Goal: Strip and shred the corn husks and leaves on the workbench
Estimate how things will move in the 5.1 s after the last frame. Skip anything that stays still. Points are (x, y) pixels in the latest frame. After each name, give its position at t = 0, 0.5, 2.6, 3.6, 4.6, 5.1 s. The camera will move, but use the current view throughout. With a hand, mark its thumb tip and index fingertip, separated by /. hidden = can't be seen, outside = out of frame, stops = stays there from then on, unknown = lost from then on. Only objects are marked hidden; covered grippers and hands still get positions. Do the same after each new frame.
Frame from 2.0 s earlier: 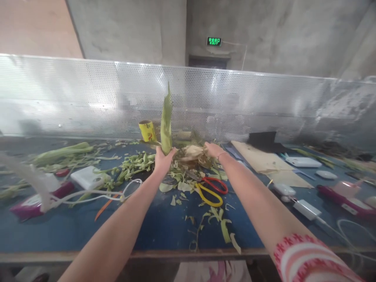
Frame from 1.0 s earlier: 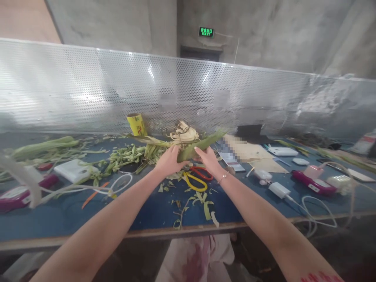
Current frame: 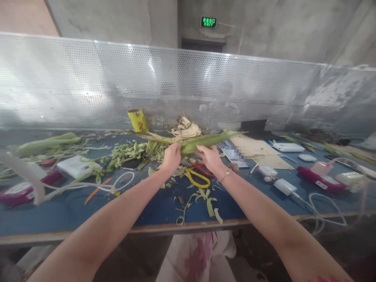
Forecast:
green ear of corn in husk: (199, 143) (201, 145) (199, 153) (163, 121) (147, 132) (139, 137)
left hand: (179, 145)/(180, 152) (184, 151)/(187, 143) (193, 159)/(194, 149) (165, 130)/(168, 132) unknown
right hand: (197, 146)/(199, 144) (195, 153)/(193, 150) (195, 144)/(192, 146) (196, 146)/(190, 147) (183, 166)/(184, 172) (185, 173)/(175, 171)

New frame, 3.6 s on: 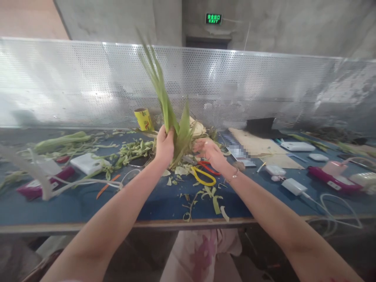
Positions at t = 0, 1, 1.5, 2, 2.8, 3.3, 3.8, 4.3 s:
green ear of corn in husk: (169, 119) (154, 130) (146, 135) (135, 130) (155, 132) (128, 131) (152, 114) (201, 143)
narrow outer husk strip: hidden hidden (194, 171) (197, 151) hidden hidden hidden hidden
right hand: (203, 144)/(196, 144) (189, 163)/(191, 169) (191, 170)/(182, 168) (201, 146)/(200, 148) (188, 162)/(186, 146) (184, 174)/(179, 164) (205, 143)/(209, 132) (208, 142)/(198, 139)

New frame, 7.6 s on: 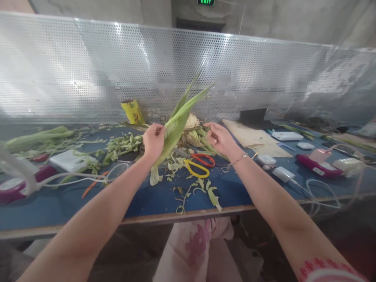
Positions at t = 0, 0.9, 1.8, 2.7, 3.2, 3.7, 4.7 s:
green ear of corn in husk: (175, 130) (190, 140) (190, 140) (192, 143) (188, 145) (192, 145) (193, 143)
left hand: (163, 129)/(164, 130) (181, 140)/(184, 138) (176, 137)/(179, 139) (178, 141)/(181, 141) (177, 140)/(179, 142) (183, 143)/(182, 144) (188, 151)/(187, 153)
right hand: (210, 126)/(205, 127) (194, 138)/(195, 134) (201, 134)/(214, 117) (206, 131)/(221, 116) (193, 145)/(187, 141) (200, 131)/(196, 138) (197, 137)/(194, 140)

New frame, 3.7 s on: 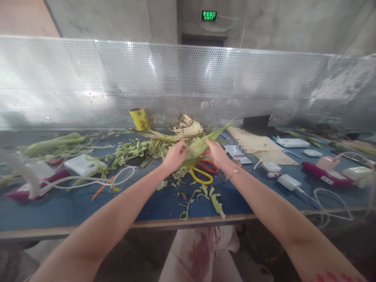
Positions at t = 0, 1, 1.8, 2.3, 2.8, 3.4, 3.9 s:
green ear of corn in husk: (196, 150) (198, 149) (197, 157) (198, 161) (192, 149) (196, 151) (197, 150)
left hand: (187, 149)/(187, 149) (192, 157)/(192, 158) (196, 169)/(200, 168) (198, 176)/(195, 179) (190, 158)/(184, 152) (188, 160)/(186, 153) (202, 161)/(200, 162)
right hand: (204, 137)/(200, 144) (201, 143)/(198, 146) (198, 155)/(195, 153) unknown

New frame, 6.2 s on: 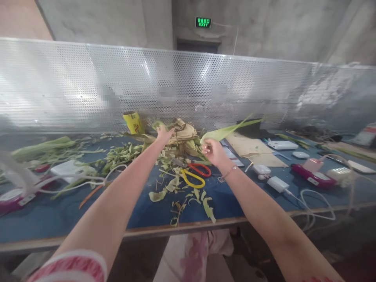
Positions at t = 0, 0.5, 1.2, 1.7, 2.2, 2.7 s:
green ear of corn in husk: (161, 127) (161, 135) stops
red and yellow handled scissors: (192, 172) (192, 172) (192, 172) (190, 173) (191, 168) (191, 162)
broad pale green husk leaf: (222, 133) (196, 169) (174, 173) (165, 163) (156, 157) (156, 159)
left hand: (178, 132)/(170, 128) (181, 160)/(196, 155) (185, 159)/(184, 161) (172, 152)/(171, 151) (168, 146)/(164, 149) (167, 149)/(165, 150)
right hand: (204, 141)/(209, 143) (199, 174)/(197, 172) (190, 149)/(193, 156) (190, 176)/(195, 172) (192, 169)/(197, 172) (184, 166)/(193, 161)

